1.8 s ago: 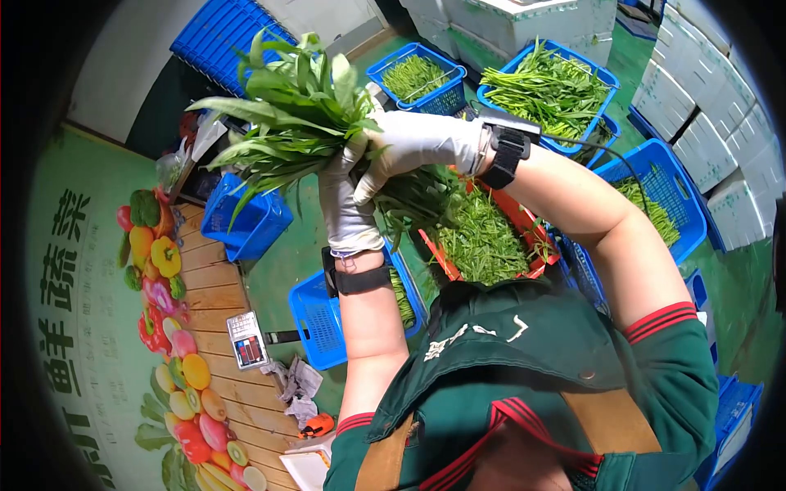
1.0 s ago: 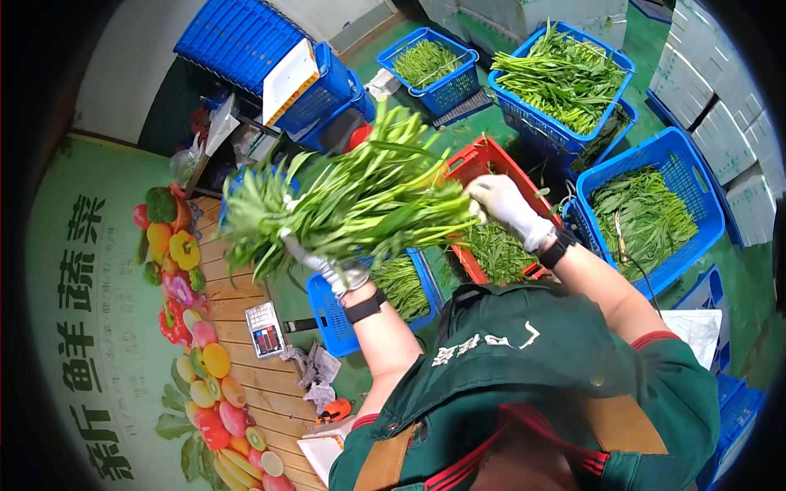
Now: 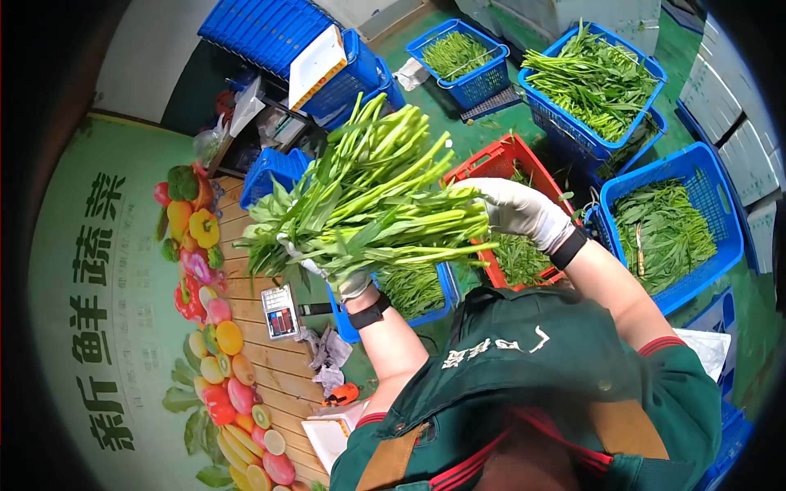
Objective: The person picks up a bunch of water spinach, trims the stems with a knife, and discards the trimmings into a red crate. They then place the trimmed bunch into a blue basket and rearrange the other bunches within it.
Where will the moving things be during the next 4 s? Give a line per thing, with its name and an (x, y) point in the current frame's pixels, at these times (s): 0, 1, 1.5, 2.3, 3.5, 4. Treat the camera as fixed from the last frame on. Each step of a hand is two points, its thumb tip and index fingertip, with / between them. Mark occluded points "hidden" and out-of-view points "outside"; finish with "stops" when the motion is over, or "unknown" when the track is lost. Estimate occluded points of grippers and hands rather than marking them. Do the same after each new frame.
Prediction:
bunch of water spinach: (362, 203) hidden hidden hidden (361, 195) (351, 186)
right hand: (481, 186)/(446, 187) (477, 163)/(483, 165) (470, 180)/(463, 177) (459, 206)/(444, 181) (474, 195)/(456, 200) (468, 193)/(476, 180)

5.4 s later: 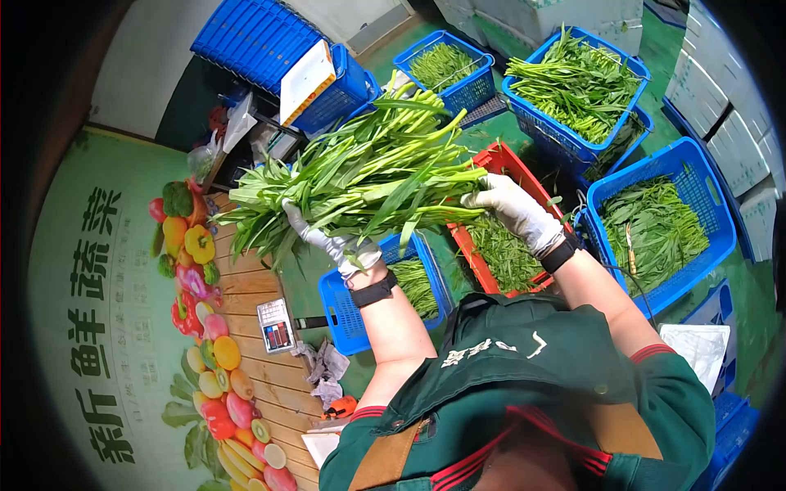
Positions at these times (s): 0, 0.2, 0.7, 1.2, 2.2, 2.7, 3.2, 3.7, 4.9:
bunch of water spinach: (356, 178) (357, 179) (358, 181) (353, 169) (358, 166) (377, 175) (371, 191) (354, 205) (359, 222)
left hand: (286, 202)/(299, 171) (286, 202)/(302, 172) (283, 202)/(292, 177) (283, 194)/(297, 169) (288, 193)/(302, 169) (301, 201)/(314, 173) (306, 188)/(319, 161) (312, 239)/(326, 210) (308, 241)/(314, 200)
right hand: (464, 199)/(456, 190) (466, 198)/(456, 185) (494, 177)/(487, 177) (443, 205)/(436, 204) (449, 202)/(443, 193) (479, 173)/(471, 174) (478, 160)/(445, 176) (524, 151)/(507, 157) (462, 160)/(454, 167)

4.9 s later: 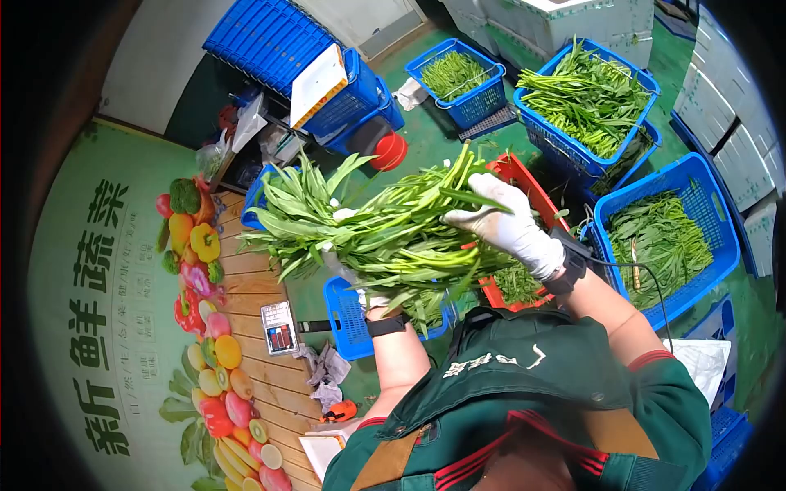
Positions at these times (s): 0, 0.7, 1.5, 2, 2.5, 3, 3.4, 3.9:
bunch of water spinach: (375, 231) (359, 256) (349, 277) (358, 284) (348, 284) (356, 289) (375, 280) (366, 283)
left hand: (324, 247)/(330, 206) (328, 273)/(330, 239) (336, 276)/(334, 248) (357, 276)/(362, 263) (336, 292)/(341, 272) (329, 283)/(339, 273) (339, 277)/(344, 265) (327, 282)/(332, 272)
right hand: (480, 174)/(472, 181) (509, 203)/(510, 205) (444, 249)/(454, 214) (470, 245)/(474, 233) (494, 221)/(512, 205) (496, 217)/(500, 218) (492, 248)/(433, 220) (527, 173)/(520, 175)

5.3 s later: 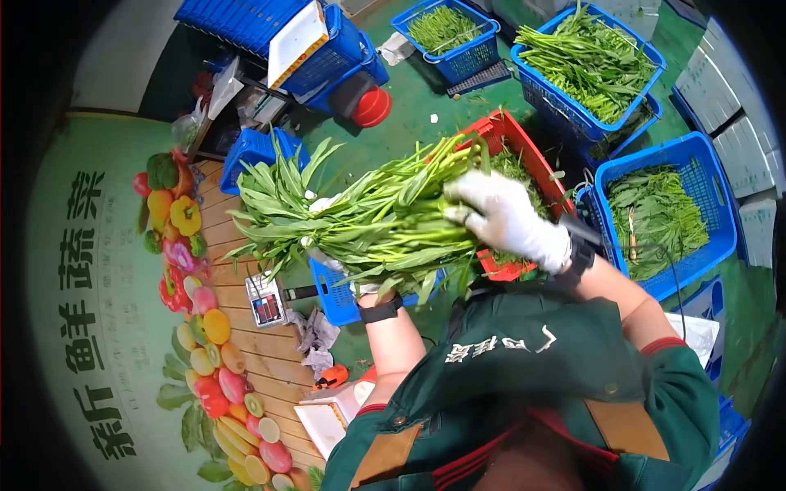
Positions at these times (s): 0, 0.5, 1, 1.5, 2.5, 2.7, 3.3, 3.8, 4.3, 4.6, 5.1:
bunch of water spinach: (362, 218) (370, 209) (375, 211) (391, 202) (408, 194) (396, 201) (364, 218) (347, 203) (345, 199) (339, 204) (332, 202)
left hand: (305, 240)/(311, 206) (306, 233)/(315, 186) (313, 234)/(324, 189) (320, 213)/(336, 171) (329, 198)/(353, 169) (320, 213)/(345, 183) (308, 209)/(325, 193) (283, 213)/(297, 199) (281, 209)/(301, 185) (277, 212)/(298, 184) (267, 221)/(282, 193)
right hand: (453, 215)/(453, 195) (471, 168)/(475, 162) (474, 149)/(471, 159) (512, 148)/(498, 151) (519, 156)/(522, 168) (544, 181)/(546, 195) (465, 215)/(460, 199) (515, 215)/(513, 184) (446, 240)/(452, 224) (445, 230)/(447, 207) (495, 216)/(502, 215)

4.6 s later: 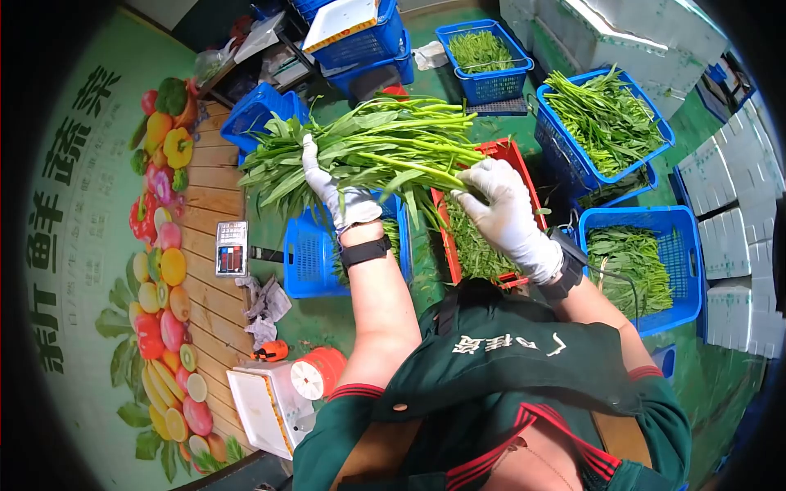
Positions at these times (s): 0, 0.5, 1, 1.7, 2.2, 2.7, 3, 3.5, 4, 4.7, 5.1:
bunch of water spinach: (362, 152) (356, 149) (375, 148) (367, 163) (370, 168) (334, 192) (383, 171) (589, 260) (651, 288) (597, 296) (602, 296)
left hand: (305, 138)/(331, 122) (290, 144)/(313, 126) (287, 163)/(308, 132) (286, 162)/(311, 134) (293, 145)/(321, 119) (277, 184)/(303, 150) (355, 155)/(390, 134) (614, 226)/(617, 237) (670, 266)/(669, 275) (583, 296)/(581, 303) (590, 313)/(590, 300)
right hand: (457, 197)/(465, 178) (495, 207)/(500, 210) (481, 181)/(457, 174) (540, 155)/(525, 159) (544, 160)/(526, 154) (478, 233)/(478, 226) (510, 233)/(520, 193) (592, 319)/(573, 286) (628, 337)/(623, 306) (580, 312)/(577, 302) (590, 312)/(591, 309)

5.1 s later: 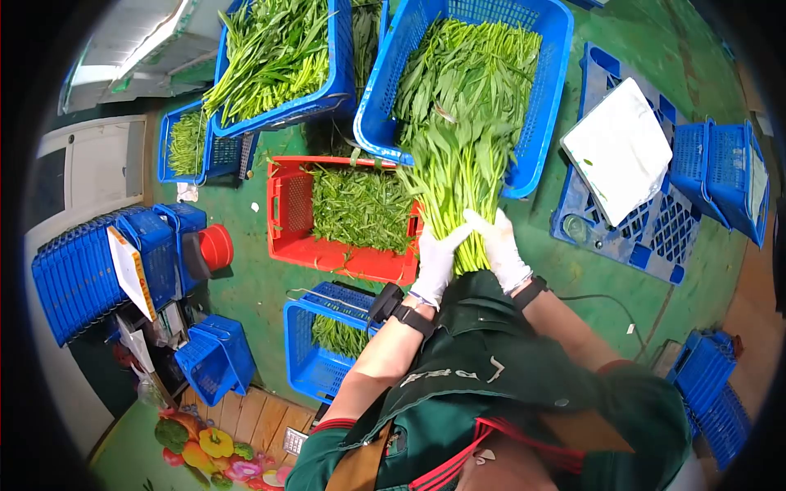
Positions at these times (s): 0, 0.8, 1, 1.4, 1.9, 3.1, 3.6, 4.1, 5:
left hand: (468, 227)/(454, 207) (461, 223)/(456, 211) (448, 221)/(455, 218) (451, 220)/(453, 214) (473, 237)/(463, 216) (473, 235)/(467, 219) (466, 234)/(468, 226) (465, 229)/(468, 222) (463, 228)/(465, 222)
right hand: (471, 215)/(472, 200) (478, 209)/(475, 203) (483, 208)/(474, 205) (474, 212)/(477, 202) (481, 212)/(477, 204) (469, 213)/(460, 216) (465, 221)/(457, 219) (477, 219)/(473, 211) (482, 204)/(482, 186)

